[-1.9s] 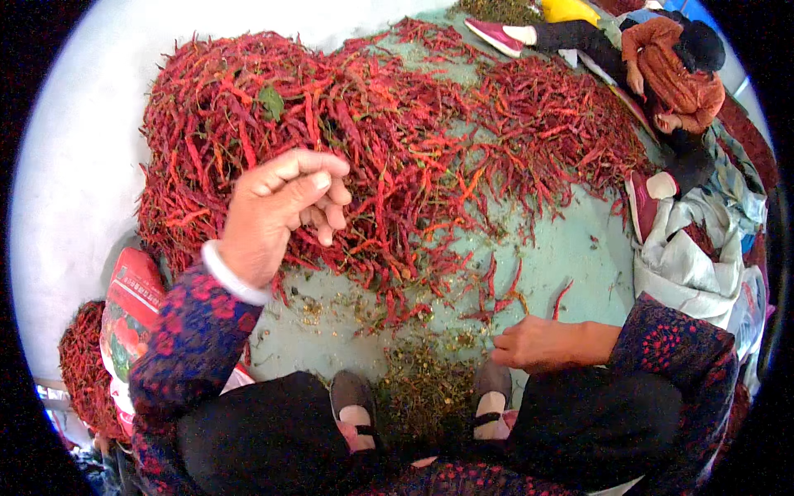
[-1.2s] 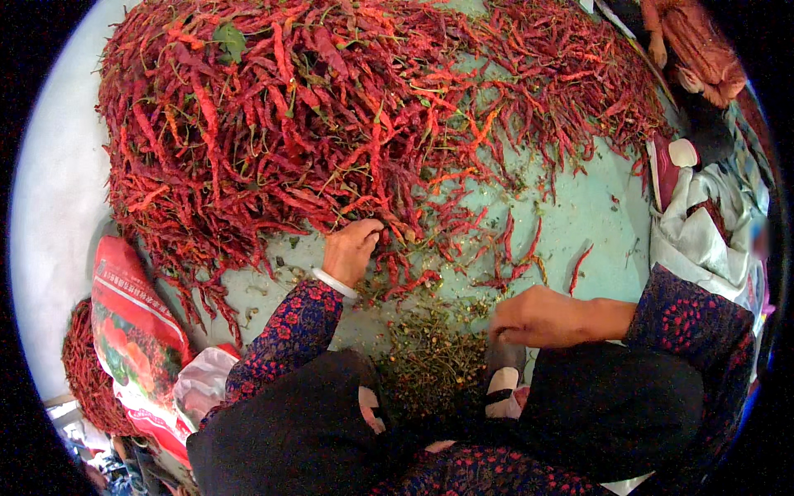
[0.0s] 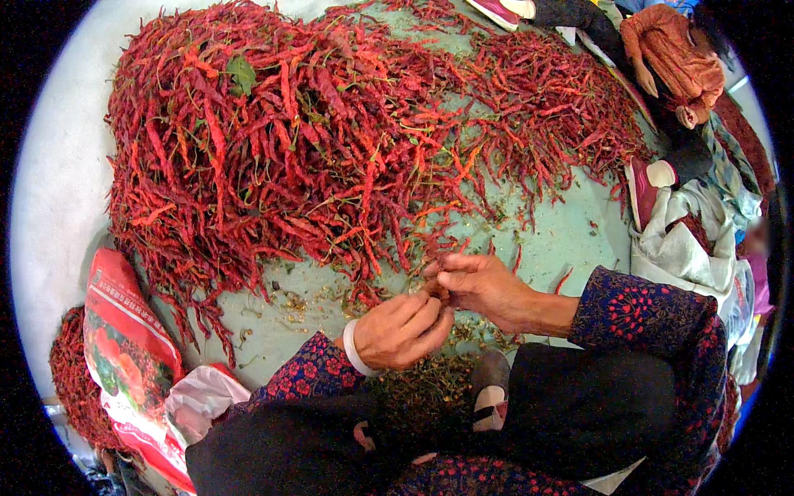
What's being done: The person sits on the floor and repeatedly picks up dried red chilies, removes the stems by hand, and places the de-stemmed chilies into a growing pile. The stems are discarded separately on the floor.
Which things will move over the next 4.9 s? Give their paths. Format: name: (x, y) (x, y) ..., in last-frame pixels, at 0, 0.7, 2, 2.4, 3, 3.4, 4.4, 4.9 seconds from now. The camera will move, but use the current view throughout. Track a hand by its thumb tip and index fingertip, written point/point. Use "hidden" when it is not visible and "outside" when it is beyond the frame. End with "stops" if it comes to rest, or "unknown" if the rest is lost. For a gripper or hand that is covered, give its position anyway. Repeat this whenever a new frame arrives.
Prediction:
bunch of dried red chilies: (433, 280) (465, 248) (456, 271) (461, 297) (496, 266) (509, 255) (486, 257) (490, 253)
left hand: (428, 328)/(443, 313) (366, 279)/(363, 275) (443, 299)/(443, 310) (453, 340)/(447, 338) (428, 377)/(444, 369) (440, 259)/(439, 247) (462, 264)/(465, 262) (466, 283)/(469, 264)
right hand: (442, 275)/(428, 275) (463, 270)/(467, 269) (448, 287)/(444, 277) (453, 316)/(455, 320) (493, 279)/(488, 273) (492, 273)/(506, 273) (473, 260)/(460, 259) (475, 259)/(465, 258)

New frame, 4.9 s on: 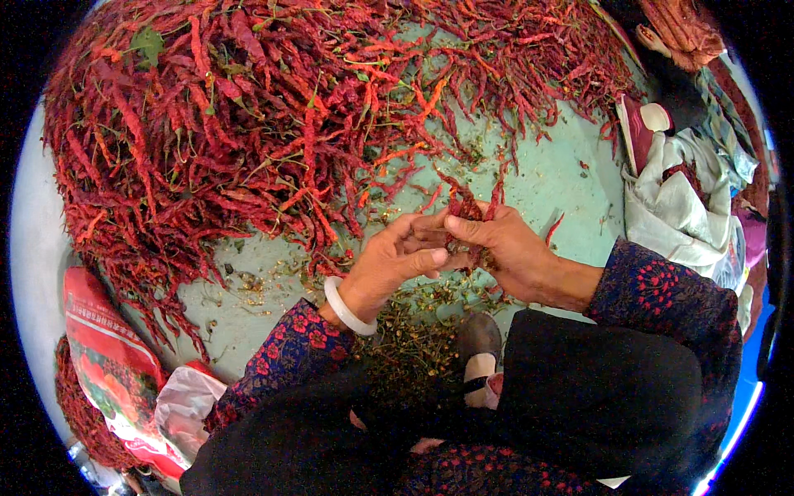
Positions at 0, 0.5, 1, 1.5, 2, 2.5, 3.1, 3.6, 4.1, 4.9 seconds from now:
bunch of dried red chilies: (469, 208) (489, 207) (480, 210) (475, 216) (468, 223) (467, 224) (485, 238) (466, 293) (463, 326) (463, 270)
left hand: (440, 250)/(443, 222) (382, 232)/(384, 220) (428, 240)/(434, 249) (436, 252)/(443, 255) (438, 260)/(440, 263) (431, 259)/(435, 263) (441, 286)/(439, 294) (444, 309)/(441, 298) (451, 341)/(439, 342) (438, 307)/(435, 301)
right hand: (449, 218)/(437, 216) (477, 211)/(467, 211) (463, 215)/(451, 222) (457, 225)/(450, 232) (446, 239)/(448, 242) (446, 235)/(444, 241) (474, 240)/(474, 241) (460, 315)/(455, 301) (461, 346)/(453, 326) (457, 294)/(463, 298)

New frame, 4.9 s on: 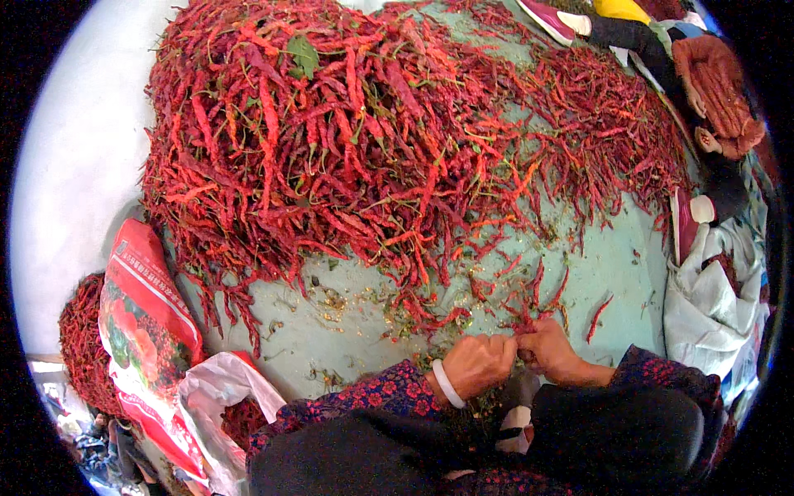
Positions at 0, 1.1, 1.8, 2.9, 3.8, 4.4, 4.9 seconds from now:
bunch of dried red chilies: (527, 327) (518, 337) (507, 381) (519, 391) (534, 374) (543, 375) (544, 372)
short crimson dried chili: (543, 316) (543, 316) (543, 316) (539, 311) (531, 328) (531, 328) hidden
left hand: (502, 355)/(501, 349) (495, 353)/(495, 340) (476, 389)/(479, 386) (531, 313)/(519, 304) (510, 363)/(502, 368) (527, 311)/(518, 308) (513, 337)/(515, 334)
right hand: (517, 348)/(521, 352) (503, 351)/(497, 359) (498, 397)/(495, 394) (504, 393)/(501, 396) (530, 368)/(522, 370) (528, 370)/(526, 375) (533, 370)/(530, 375)

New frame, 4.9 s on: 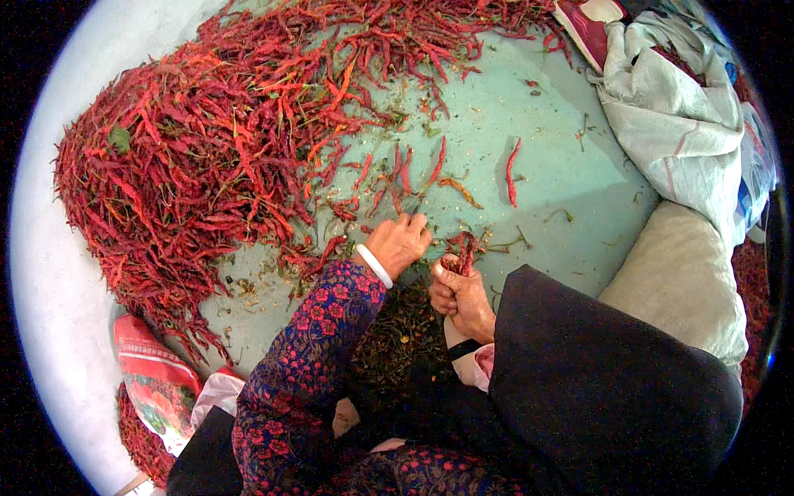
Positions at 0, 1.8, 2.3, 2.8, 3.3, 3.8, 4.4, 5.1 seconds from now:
bunch of dried red chilies: (457, 263) (437, 252) (437, 251) (445, 249) (437, 252) (446, 285) (470, 276) (474, 273)
curled dark red chili: (463, 241) (463, 241) (463, 241) (463, 241) (463, 241) (463, 241) (462, 241) (446, 227)
left hand: (414, 238)/(415, 235) (399, 240)/(402, 242) (416, 247)/(413, 251) (406, 242)/(405, 247) (415, 250)/(411, 242) (398, 290)/(407, 273) (458, 229)/(448, 226) (444, 223)/(440, 223)
right hand: (437, 266)/(441, 273) (420, 256)/(411, 260) (421, 255)/(416, 257) (421, 253)/(420, 257) (413, 263)/(415, 259) (424, 305)/(429, 289) (446, 286)/(453, 288) (457, 275)/(452, 283)

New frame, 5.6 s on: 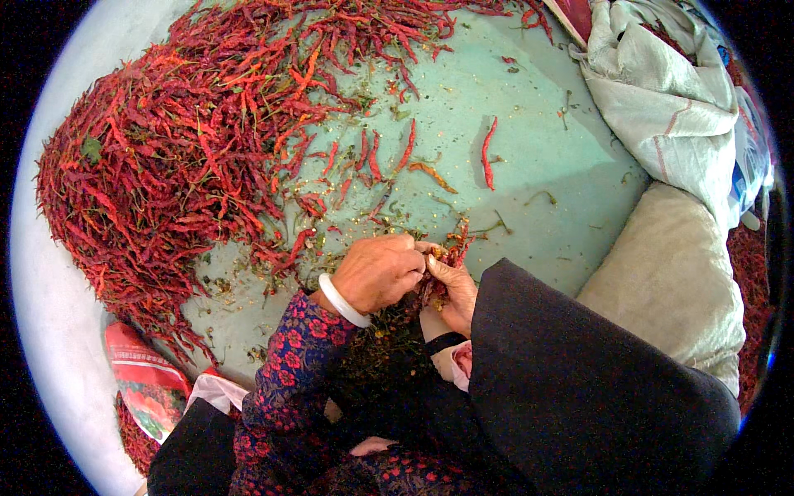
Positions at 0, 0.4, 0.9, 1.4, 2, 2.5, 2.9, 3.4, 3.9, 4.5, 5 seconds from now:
bunch of dried red chilies: (447, 259) (449, 255) (462, 249) (463, 246) (470, 248) (483, 236) (487, 231) (487, 233) (483, 230) (524, 183) (483, 217)
slender bright red chili: (408, 146) (408, 146) (408, 146) (408, 146) (384, 146) (418, 163) (471, 204) (460, 199) (469, 195) (468, 161) (468, 161)
yellow-orange dried chili: (433, 175) (436, 177) (446, 238) hidden hidden hidden hidden hidden hidden hidden hidden
left hand: (418, 278)/(410, 274) (415, 180)/(417, 169) (425, 247)/(418, 242) (402, 172)/(391, 164) (385, 170)/(384, 173) (414, 200)/(422, 192) (436, 239)/(439, 199) (463, 268)/(466, 226) (419, 251)/(425, 230) (362, 166)/(347, 168) (368, 169)/(369, 174)
right hand: (430, 256)/(416, 247) (432, 259)/(426, 259) (437, 248)/(435, 230) (433, 252)/(432, 256) (443, 257)/(448, 269) (451, 236)/(450, 238) (452, 233)/(450, 223) (469, 241)/(460, 238) (451, 236)/(460, 231) (501, 178)/(504, 177) (455, 218)/(458, 217)

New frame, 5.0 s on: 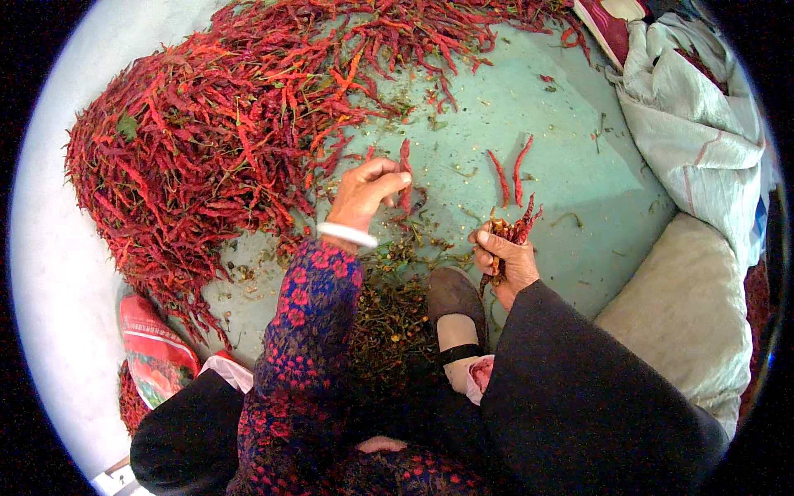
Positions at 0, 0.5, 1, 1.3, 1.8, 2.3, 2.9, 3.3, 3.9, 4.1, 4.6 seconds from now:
bunch of dried red chilies: (510, 233) (501, 239) (504, 239) (500, 240) (506, 241) (507, 244) (447, 254) (446, 254) (455, 249) (452, 246) (436, 250)
dark red dried chili: (406, 167) (474, 232) hidden hidden hidden hidden hidden hidden hidden hidden hidden
small red dried chili: (368, 154) (368, 154) (368, 154) (368, 154) (368, 154) (368, 154) (367, 173) (367, 184) (377, 203) (403, 224) (416, 247)
left hand: (401, 175)/(402, 180) (465, 249)/(466, 238) (454, 259)/(451, 264) (460, 264)/(446, 269) (481, 262)/(472, 280) (427, 280)/(421, 276) (367, 194)/(361, 192) (367, 197)/(359, 196) (375, 218)/(374, 218) (398, 239)/(398, 238) (404, 241)/(396, 232)
right hand: (482, 232)/(485, 230) (473, 236)/(476, 233) (492, 226)/(488, 225) (487, 234)/(487, 226) (501, 231)/(509, 243) (506, 235)/(497, 244) (431, 254)/(432, 262) (426, 256)/(428, 262) (432, 249)/(424, 237) (429, 243)/(420, 233) (411, 251)/(412, 251)

